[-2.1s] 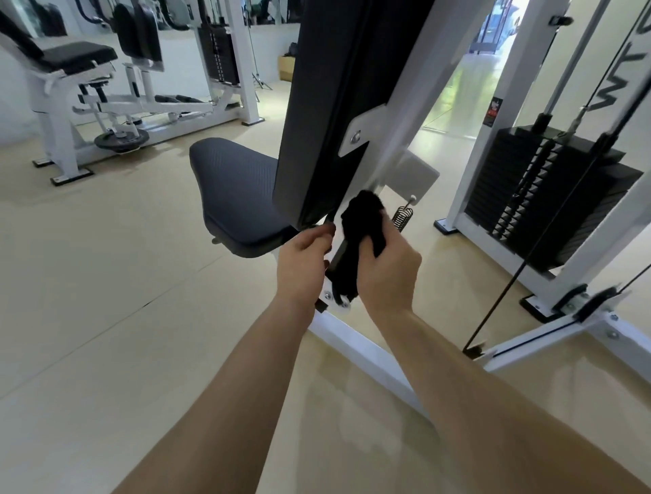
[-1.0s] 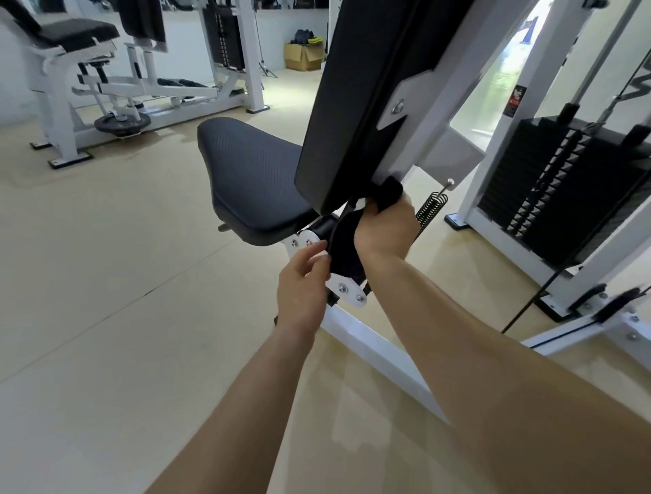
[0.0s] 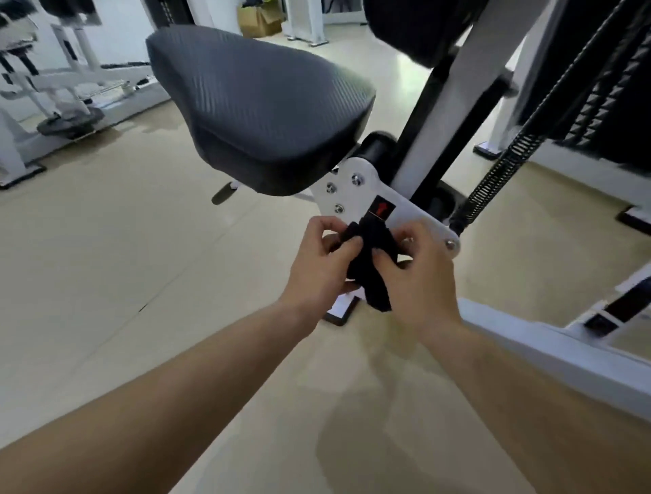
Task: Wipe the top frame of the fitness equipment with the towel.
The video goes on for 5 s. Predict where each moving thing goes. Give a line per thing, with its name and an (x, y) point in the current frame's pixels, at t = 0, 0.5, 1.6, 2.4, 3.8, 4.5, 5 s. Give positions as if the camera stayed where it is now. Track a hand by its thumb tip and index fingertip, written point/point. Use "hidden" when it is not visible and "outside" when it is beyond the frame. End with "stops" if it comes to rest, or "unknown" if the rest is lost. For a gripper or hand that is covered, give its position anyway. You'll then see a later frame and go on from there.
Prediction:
black towel: (370, 258) (350, 193) (383, 235) (396, 227) (446, 248) (440, 267) (404, 280)
left hand: (358, 239)/(350, 234) (342, 196)/(334, 188) (376, 223)/(369, 218) (398, 223)/(390, 217) (442, 229)/(432, 224) (435, 253)/(430, 250) (388, 262)/(384, 266)
right hand: (378, 246)/(389, 237) (372, 207)/(360, 184) (409, 243)/(399, 219) (423, 243)/(414, 223) (475, 311)/(460, 301) (458, 301)/(449, 284) (453, 302)/(445, 281)

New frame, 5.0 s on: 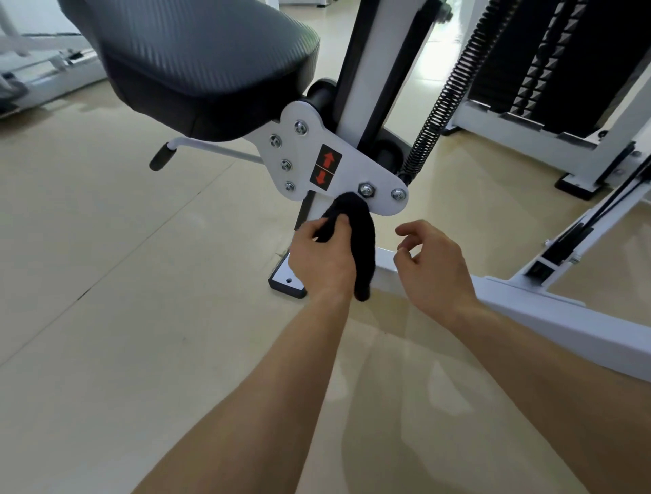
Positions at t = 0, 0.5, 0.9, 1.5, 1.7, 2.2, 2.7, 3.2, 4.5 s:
black towel: (355, 232) (342, 189) (314, 183) (257, 157) (266, 154) (300, 207) (330, 221) (324, 212) (330, 274)
left hand: (338, 214)/(335, 220) (345, 200)/(339, 184) (306, 183)/(299, 172) (247, 153)/(236, 148) (262, 160)/(254, 145) (287, 192)/(282, 190) (335, 213)/(323, 217) (314, 207)/(312, 210) (315, 251)/(315, 257)
right hand: (405, 252)/(397, 232) (386, 251)/(377, 233) (352, 236)/(343, 224) (339, 243)/(330, 234) (348, 260)/(337, 252) (341, 254)/(329, 248) (332, 261)/(323, 225) (357, 275)/(352, 254) (362, 300)/(361, 281)

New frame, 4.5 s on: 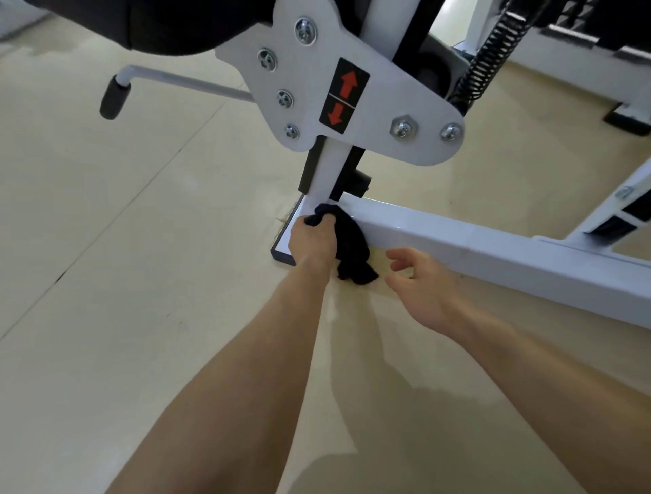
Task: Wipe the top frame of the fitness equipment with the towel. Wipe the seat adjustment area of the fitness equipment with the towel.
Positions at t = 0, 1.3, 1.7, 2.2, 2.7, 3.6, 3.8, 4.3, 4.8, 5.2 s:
black towel: (346, 242) (498, 471) hidden hidden hidden hidden hidden hidden hidden hidden
left hand: (326, 216)/(326, 222) (493, 429)/(489, 410) unknown
right hand: (389, 274)/(385, 251) (518, 442)/(482, 430) unknown

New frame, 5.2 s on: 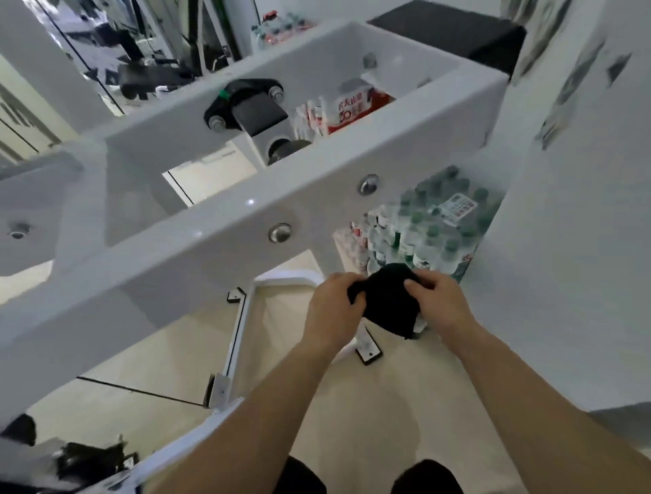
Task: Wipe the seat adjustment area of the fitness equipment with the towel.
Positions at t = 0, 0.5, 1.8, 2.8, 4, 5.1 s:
black towel: (389, 298) (328, 236) (325, 266) (341, 300) (367, 358) outside
left hand: (362, 292)/(367, 278) (305, 240)/(302, 233) (315, 271)/(316, 267) (335, 306)/(335, 303) (360, 356)/(363, 354) outside
right hand: (407, 280)/(396, 274) (341, 218)/(334, 199) (320, 253)/(324, 230) (344, 291)/(347, 274) (366, 346)/(368, 342) outside

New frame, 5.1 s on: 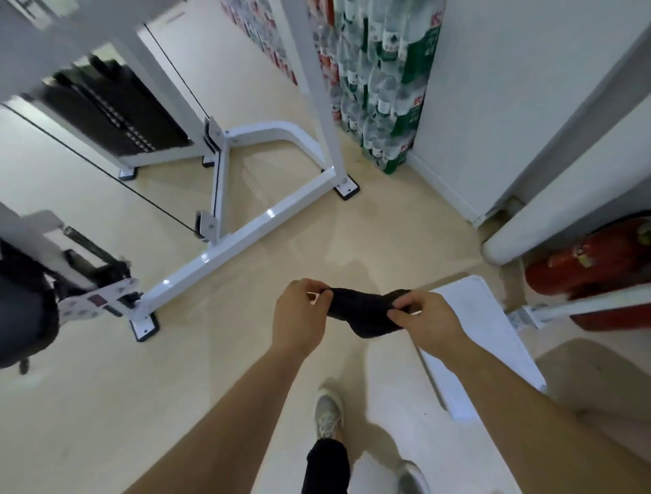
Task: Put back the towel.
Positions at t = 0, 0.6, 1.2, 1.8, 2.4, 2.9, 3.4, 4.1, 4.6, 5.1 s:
black towel: (364, 311) outside hidden hidden outside outside outside outside outside outside
left hand: (326, 291)/(329, 289) outside unknown
right hand: (390, 313)/(393, 311) outside unknown

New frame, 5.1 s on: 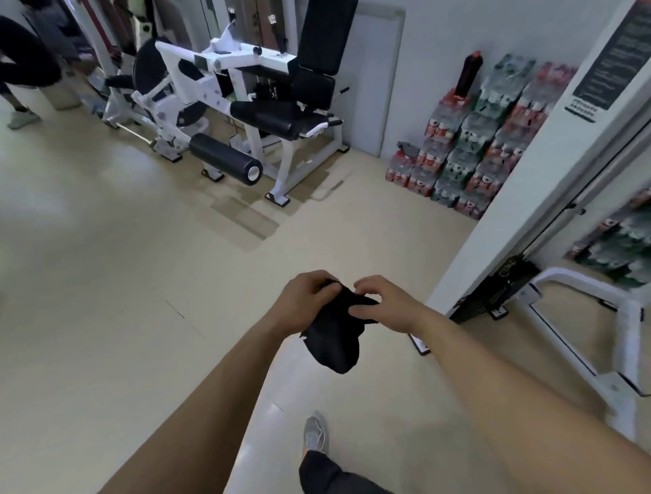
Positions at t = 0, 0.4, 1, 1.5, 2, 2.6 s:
black towel: (336, 328) (334, 213) (374, 107) (420, 93) (502, 53) (584, 52)
left hand: (337, 286)/(341, 294) (326, 177)/(327, 182) (354, 95)/(355, 98) (425, 63)/(422, 67) (502, 35)/(499, 40) (590, 36)/(586, 39)
right hand: (352, 310)/(351, 303) (362, 208)/(361, 209) (395, 94)/(395, 109) (454, 71)/(455, 83) (528, 43)/(524, 48) (615, 43)/(611, 46)

